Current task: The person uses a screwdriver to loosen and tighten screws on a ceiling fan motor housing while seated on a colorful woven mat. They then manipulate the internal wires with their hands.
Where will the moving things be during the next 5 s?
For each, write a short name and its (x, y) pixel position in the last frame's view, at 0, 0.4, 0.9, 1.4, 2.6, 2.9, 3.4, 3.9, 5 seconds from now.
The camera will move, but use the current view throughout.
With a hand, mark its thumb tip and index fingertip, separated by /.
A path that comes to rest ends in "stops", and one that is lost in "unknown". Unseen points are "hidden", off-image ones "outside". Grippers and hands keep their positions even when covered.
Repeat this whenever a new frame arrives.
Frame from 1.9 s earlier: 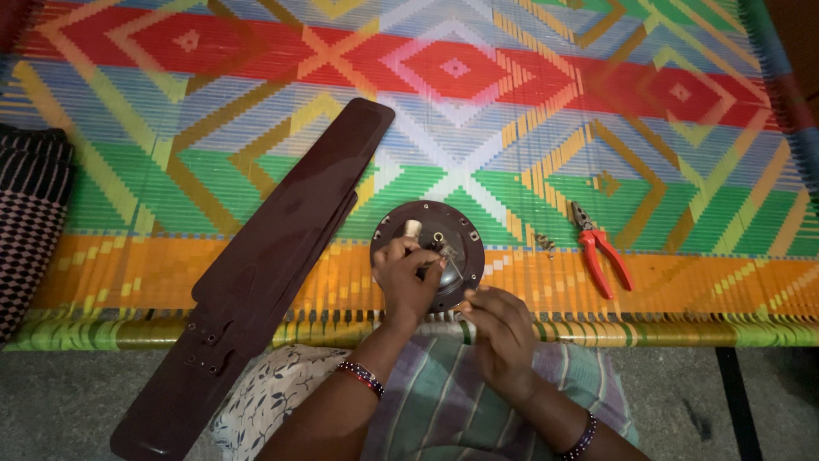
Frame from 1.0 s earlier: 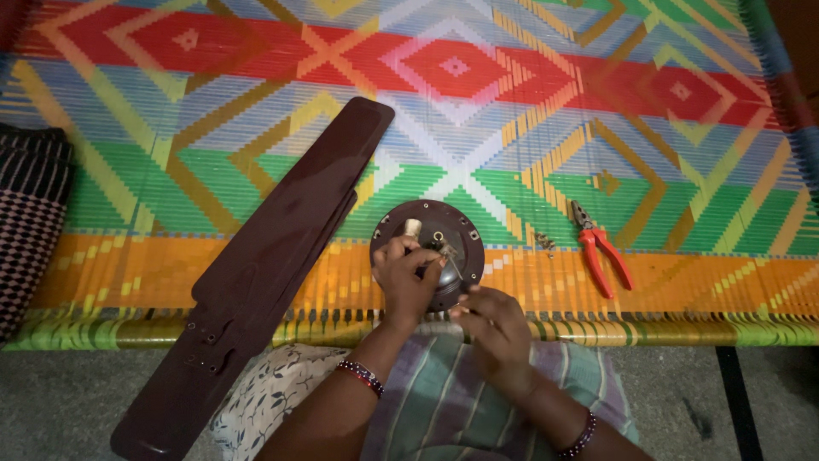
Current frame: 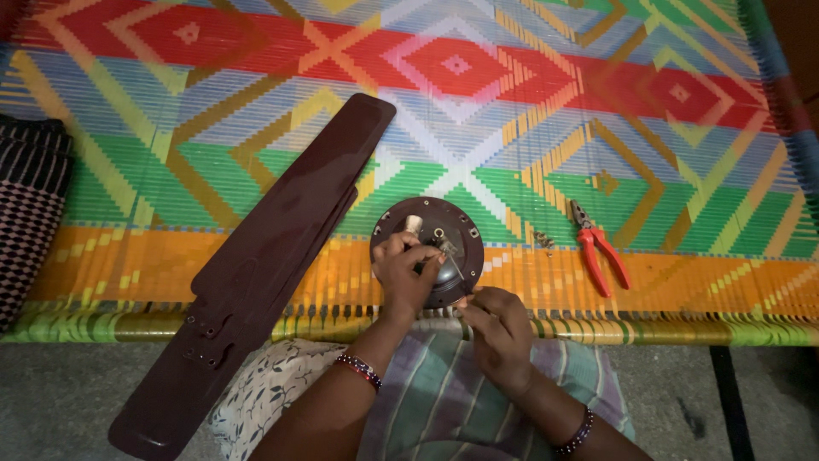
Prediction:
black-handled screwdriver: (470, 292) (468, 288) (455, 291) (484, 282) (468, 282) stops
right hand: (464, 310)/(465, 305) (470, 310)/(467, 293) (447, 321)/(440, 314) (491, 295)/(496, 284) (482, 299)/(474, 273) (483, 293)/(483, 292) (485, 301)/(477, 296) (479, 304)/(477, 295) (486, 302)/(479, 295)

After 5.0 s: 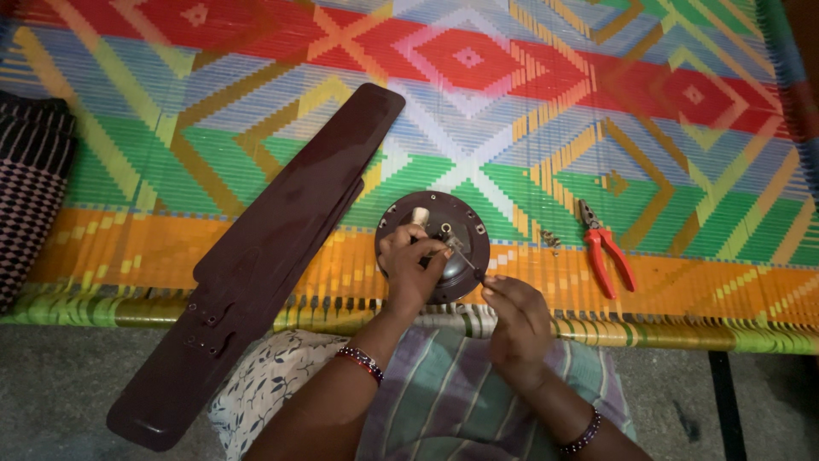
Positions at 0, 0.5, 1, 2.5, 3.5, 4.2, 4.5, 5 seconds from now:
black-handled screwdriver: (480, 275) (485, 276) (482, 275) (496, 267) (474, 277) (463, 284) (538, 259) (463, 254)
right hand: (492, 298)/(486, 291) (504, 294)/(499, 290) (493, 297)/(490, 295) (501, 279)/(522, 267) (491, 317)/(472, 320) (456, 343)/(456, 340) (560, 261)/(573, 249) (456, 266)/(457, 238)

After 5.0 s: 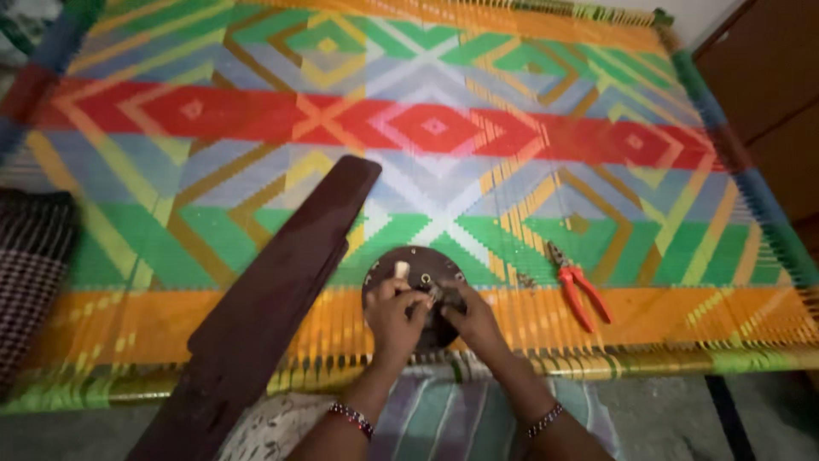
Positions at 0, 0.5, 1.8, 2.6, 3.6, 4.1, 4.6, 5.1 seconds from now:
black-handled screwdriver: (452, 297) (451, 293) (459, 296) (462, 296) (464, 295) (482, 313) (492, 340) (469, 338)
left hand: (427, 302)/(424, 298) (434, 303)/(433, 298) (430, 301)/(429, 293) (403, 284)/(405, 273) (438, 309)/(439, 298) stops
right hand: (446, 309)/(444, 282) (442, 304)/(445, 280) (443, 304)/(446, 286) (446, 306)/(450, 284) (447, 302)/(450, 285) (470, 317)/(468, 303) (484, 358)/(502, 346) (468, 362)/(481, 354)

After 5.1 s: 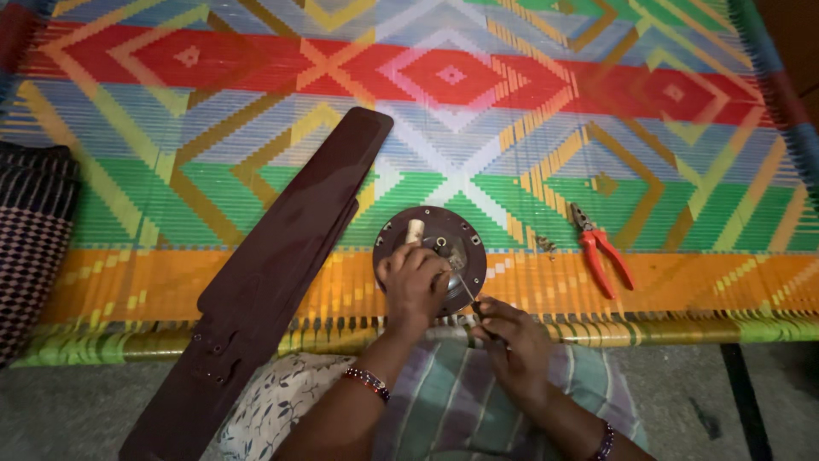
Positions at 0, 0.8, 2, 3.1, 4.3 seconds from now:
black-handled screwdriver: (476, 306) (480, 304) (479, 306) (501, 284) (498, 269)
right hand: (474, 329)/(489, 322) (474, 322)/(494, 315) (479, 321)/(493, 299) (490, 284)/(494, 271) (481, 275)/(487, 256)

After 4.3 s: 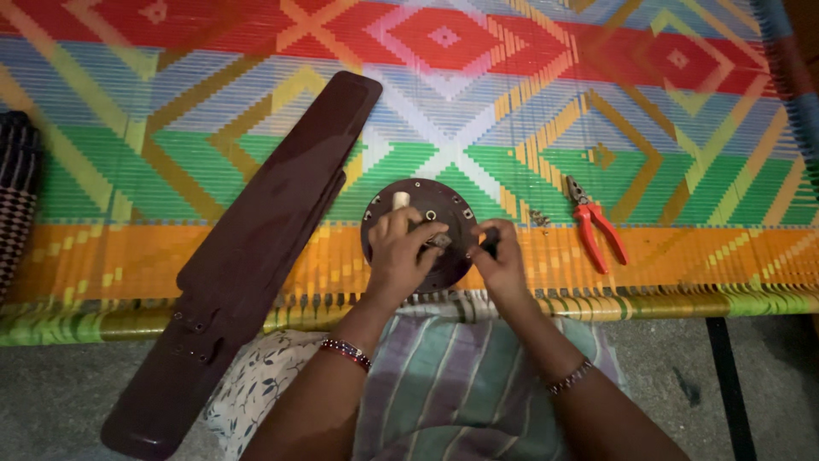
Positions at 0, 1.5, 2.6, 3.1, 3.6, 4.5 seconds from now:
black-handled screwdriver: (490, 241) (487, 278) (483, 274) (479, 276) stops
right hand: (472, 247)/(479, 228) (488, 296)/(509, 292) (478, 291)/(505, 286) (470, 292)/(490, 273) (472, 289)/(498, 266) (491, 285)/(485, 279)

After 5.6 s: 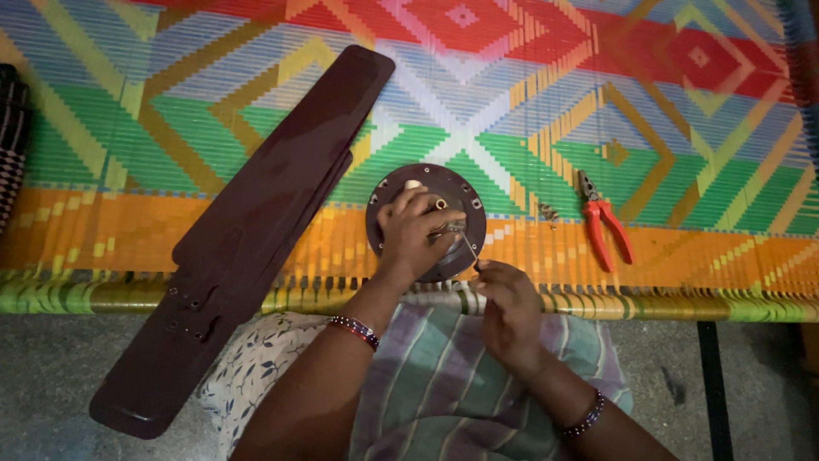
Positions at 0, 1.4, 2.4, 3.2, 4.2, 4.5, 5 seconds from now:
left hand: (457, 240)/(460, 218) (458, 239)/(460, 218) (441, 241)/(460, 216) stops
right hand: (485, 288)/(478, 283) (461, 304)/(460, 288) (473, 295)/(467, 288) (481, 289)/(475, 286) (465, 306)/(460, 295) (460, 315)/(451, 297) (451, 316)/(443, 301)

